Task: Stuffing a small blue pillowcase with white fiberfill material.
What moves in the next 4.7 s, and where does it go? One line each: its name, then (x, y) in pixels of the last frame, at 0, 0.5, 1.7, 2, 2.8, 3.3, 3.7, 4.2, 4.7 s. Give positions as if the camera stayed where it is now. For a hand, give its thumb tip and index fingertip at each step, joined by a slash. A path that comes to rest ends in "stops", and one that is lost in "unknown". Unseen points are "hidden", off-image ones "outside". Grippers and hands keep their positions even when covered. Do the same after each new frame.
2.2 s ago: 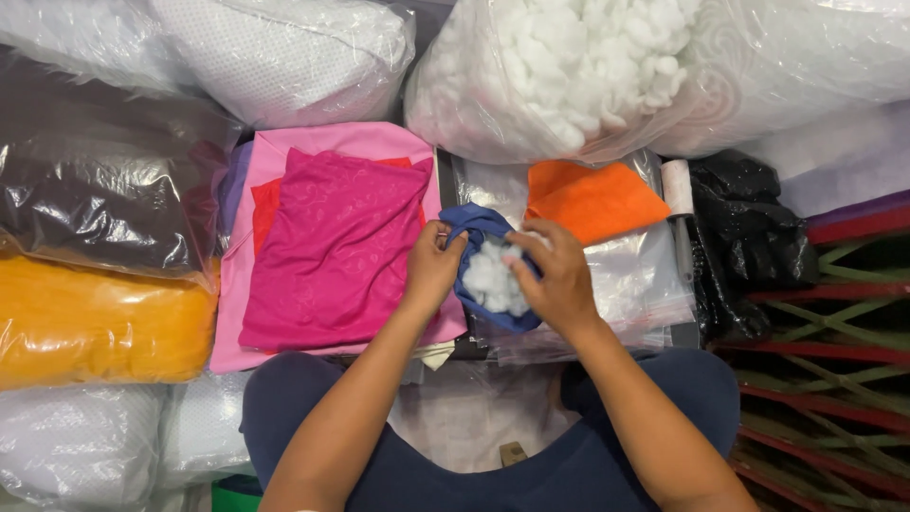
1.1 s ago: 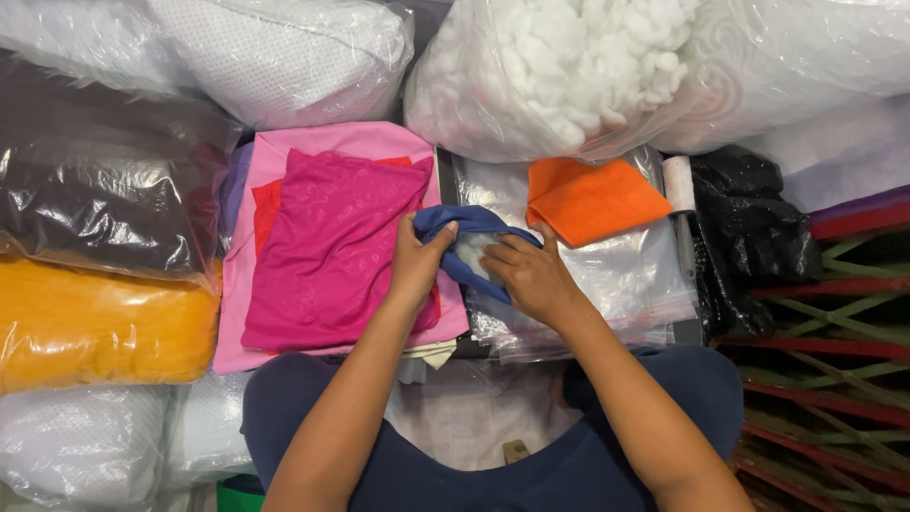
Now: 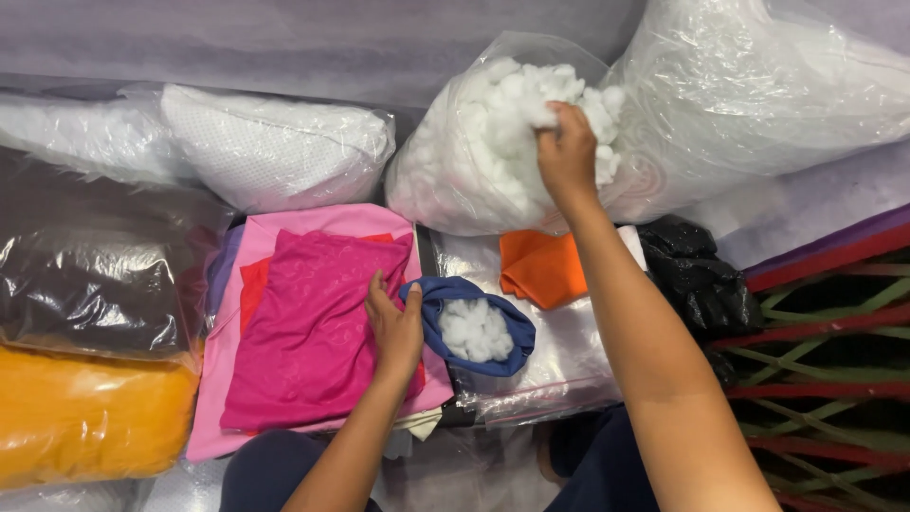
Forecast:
small blue pillowcase: (471, 326) (446, 316) (465, 327) (456, 329) (458, 330) (480, 329) (482, 328) (457, 325) (457, 325)
handful of white fiberfill: (546, 119) (469, 302) (445, 322) (444, 324) hidden hidden hidden hidden hidden
handful of white fiberfill: hidden hidden hidden hidden hidden hidden (553, 155) (595, 159) (489, 269)
left hand: (418, 289)/(381, 273) (463, 308)/(468, 271) (443, 312)/(427, 292) (436, 313)/(417, 297) (431, 307)/(419, 309) (433, 308)/(421, 312) (444, 315)/(415, 279) (467, 297)/(433, 256) (483, 245)/(490, 246)
right hand: (544, 126)/(543, 107) (476, 305)/(465, 292) (453, 323)/(446, 320) (449, 352)/(443, 333) (497, 313)/(498, 302) (552, 231)/(556, 218) (543, 166)/(545, 154) (612, 141)/(617, 137) (488, 319)/(491, 267)

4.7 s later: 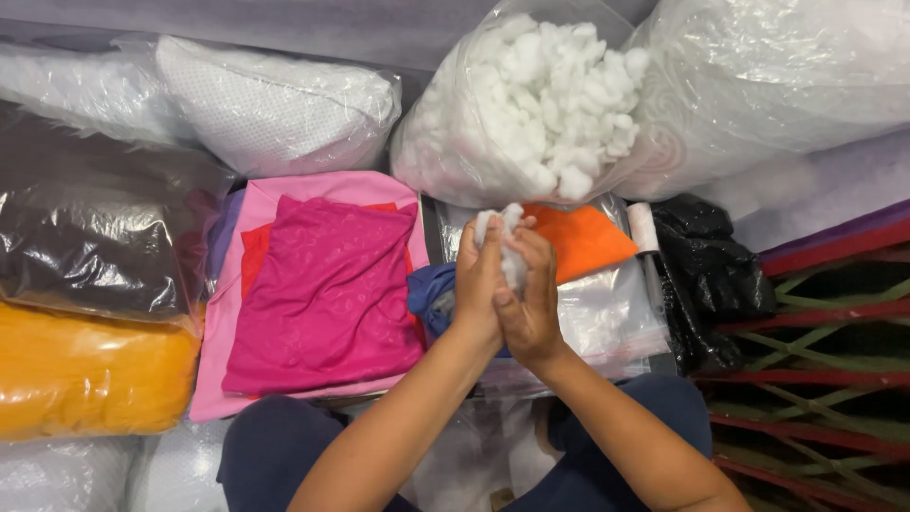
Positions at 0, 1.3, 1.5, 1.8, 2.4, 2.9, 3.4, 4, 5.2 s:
small blue pillowcase: (448, 299) (448, 299) (494, 288) (492, 297) (480, 299) (476, 300) (487, 298) (477, 297) (475, 307)
handful of white fiberfill: (503, 239) (465, 299) (465, 290) (467, 296) (411, 275) (493, 299) (474, 303) hidden hidden
left hand: (498, 213)/(506, 215) (429, 268)/(437, 255) (458, 269)/(457, 249) (452, 282)/(446, 276) (411, 257)/(403, 205) (487, 295)/(468, 238) (443, 287)/(441, 283) (444, 282)/(430, 270) (460, 309)/(402, 270)
right hand: (499, 291)/(506, 237) (517, 301)/(496, 281) (502, 295)/(492, 285) (483, 293)/(477, 294) (508, 291)/(519, 255) (496, 308)/(495, 270) (472, 313)/(460, 294) (481, 313)/(475, 304) (559, 226)/(585, 204)

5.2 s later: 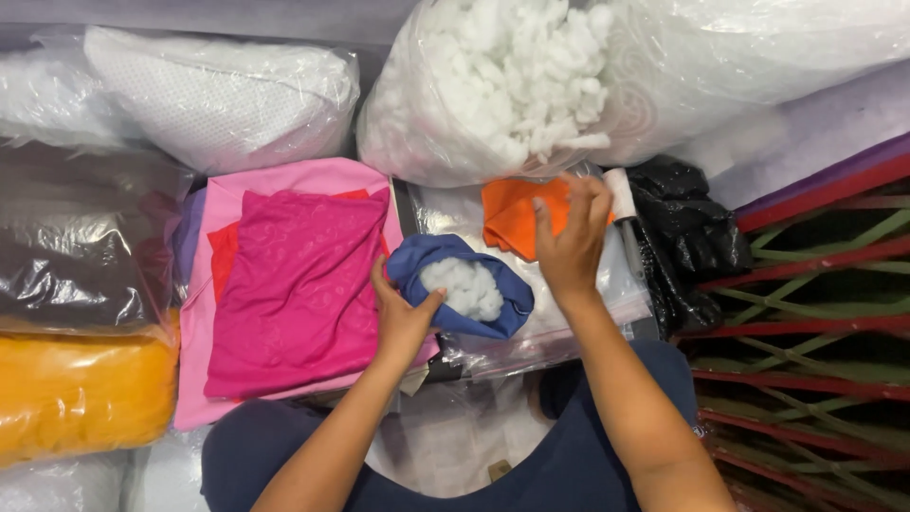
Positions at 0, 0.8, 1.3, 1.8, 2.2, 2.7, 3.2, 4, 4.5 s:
small blue pillowcase: (459, 287) (473, 290) (467, 297) (467, 268) (472, 262) (467, 262) (473, 268) (478, 292) (483, 304)
handful of white fiberfill: hidden (570, 132) (575, 130) (461, 263) (456, 252) (449, 252) hidden hidden hidden
left hand: (444, 290)/(382, 255) (444, 266)/(444, 250) (428, 268)/(427, 249) (427, 254)/(427, 246) (425, 249)/(423, 248) (418, 247)/(418, 245) (433, 273)/(424, 253) (443, 254)/(439, 247) (451, 264)/(457, 263)
right hand: (536, 198)/(561, 173) (557, 142)/(574, 136) (593, 136)/(592, 117) (460, 271)/(469, 248) (440, 278)/(434, 262) (442, 274)/(425, 264) (516, 236)/(516, 214) (505, 246)/(492, 230) (486, 257)/(483, 233)

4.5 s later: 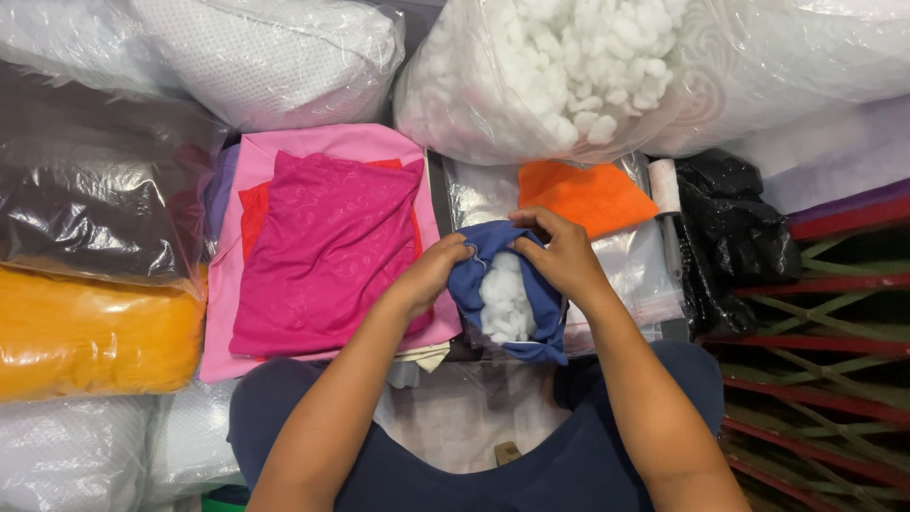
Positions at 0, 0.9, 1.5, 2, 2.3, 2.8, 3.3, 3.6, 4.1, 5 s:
small blue pillowcase: (505, 292) (482, 267) (497, 261) (484, 236) (489, 243) (489, 242) (478, 253) (467, 251) (483, 250) (485, 245)
handful of white fiberfill: hidden hidden hidden (650, 27) (621, 69) (652, 74) (503, 228) (484, 252) (550, 217) (549, 213)
left hand: (475, 248)/(479, 248) (433, 213)/(430, 215) (451, 236)/(445, 221) (436, 226)/(419, 208) (452, 233)/(420, 210) (450, 230)/(421, 205) (454, 246)/(434, 211) (451, 244)/(434, 211) (451, 250)/(437, 211) (466, 252)/(428, 205)
right hand: (512, 243)/(511, 218) (507, 270)/(487, 265) (600, 52)/outside (636, 46)/(655, 6) (590, 93)/(613, 70) (637, 105)/(676, 38) (493, 233)/(510, 213) (494, 251)/(488, 232) (533, 223)/(534, 221) (541, 197)/(550, 200)

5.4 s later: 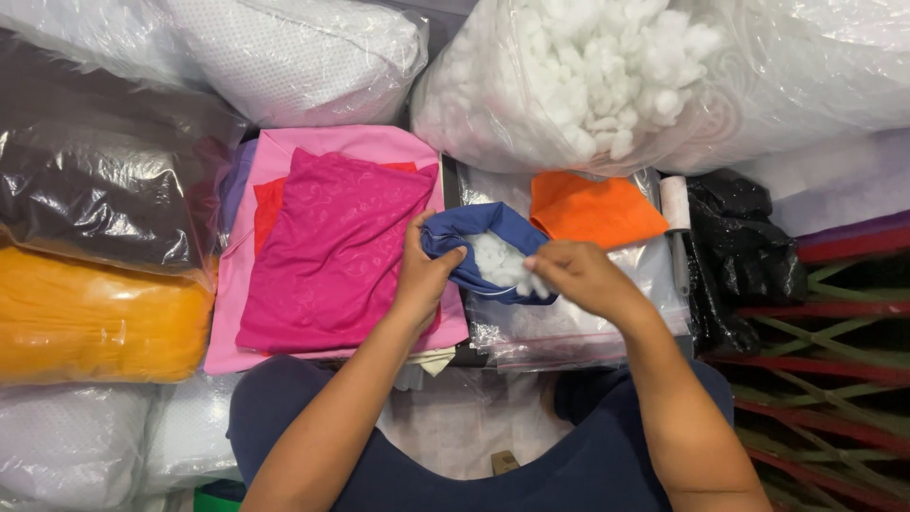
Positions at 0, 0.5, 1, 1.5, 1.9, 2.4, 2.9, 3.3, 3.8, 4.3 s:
small blue pillowcase: (488, 252) (499, 255) (482, 254) (482, 254) (477, 256) (485, 251) (489, 266) (493, 268) (492, 265) (502, 267)
handful of white fiberfill: (535, 277) (478, 256) (468, 256) hidden hidden hidden hidden hidden hidden hidden
handful of white fiberfill: hidden hidden hidden hidden hidden hidden hidden (672, 48) (651, 104) (489, 258)
left hand: (464, 254)/(433, 211) (465, 258)/(444, 216) (459, 251)/(438, 218) (460, 257)/(447, 226) (450, 249)/(431, 222) (457, 251)/(433, 220) (467, 257)/(439, 226) (463, 256)/(425, 217) (470, 245)/(426, 194) (504, 285)/(506, 243)
right hand: (530, 262)/(538, 286) (490, 268)/(472, 241) (472, 266)/(474, 240) (468, 270)/(453, 257) (498, 314)/(492, 292) (467, 278)/(471, 262) (567, 190)/(576, 173) (662, 67)/(678, 49) (646, 125)/(659, 127) (503, 257)/(496, 227)

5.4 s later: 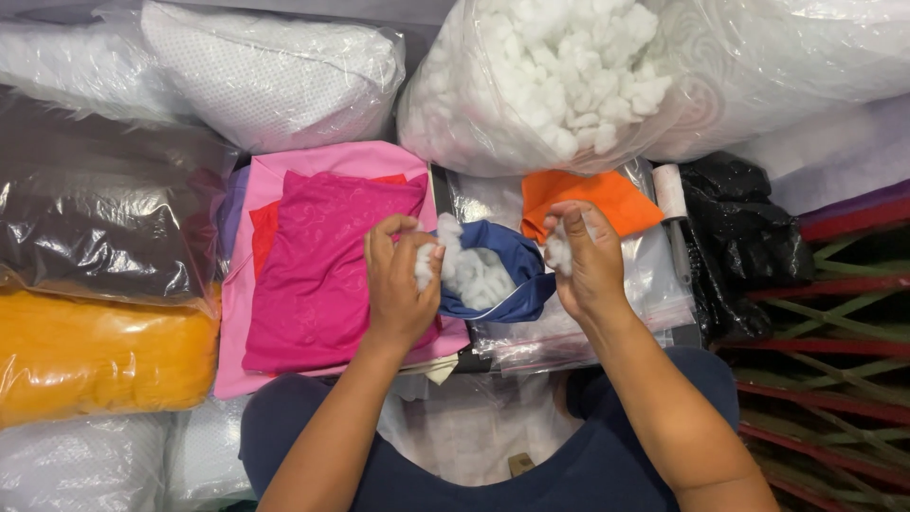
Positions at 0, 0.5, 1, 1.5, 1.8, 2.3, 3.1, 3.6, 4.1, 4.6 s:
small blue pillowcase: (489, 272) (483, 273) (477, 276) (485, 269) (484, 268) (476, 267) (469, 266) stops
handful of white fiberfill: (438, 253) (458, 253) (434, 239) (434, 240) (437, 240) (417, 230) (489, 271) (484, 261) (555, 240) (478, 277)
left hand: (442, 247)/(434, 246) (446, 246)/(452, 245) (441, 242)/(432, 238) (440, 242)/(434, 238) (443, 246)/(438, 241) (426, 232)/(424, 229) (472, 272)/(485, 258) (459, 258)/(456, 224) (448, 240)/(459, 254) (428, 268)/(483, 245)
right hand: (570, 201)/(560, 207) (522, 232)/(514, 232) (518, 248)/(523, 233) (467, 263)/(455, 251) (469, 264)/(459, 254) (504, 247)/(508, 221) (479, 267)/(491, 250) (502, 243)/(508, 237) (540, 226)/(541, 221) (482, 276)/(479, 258)

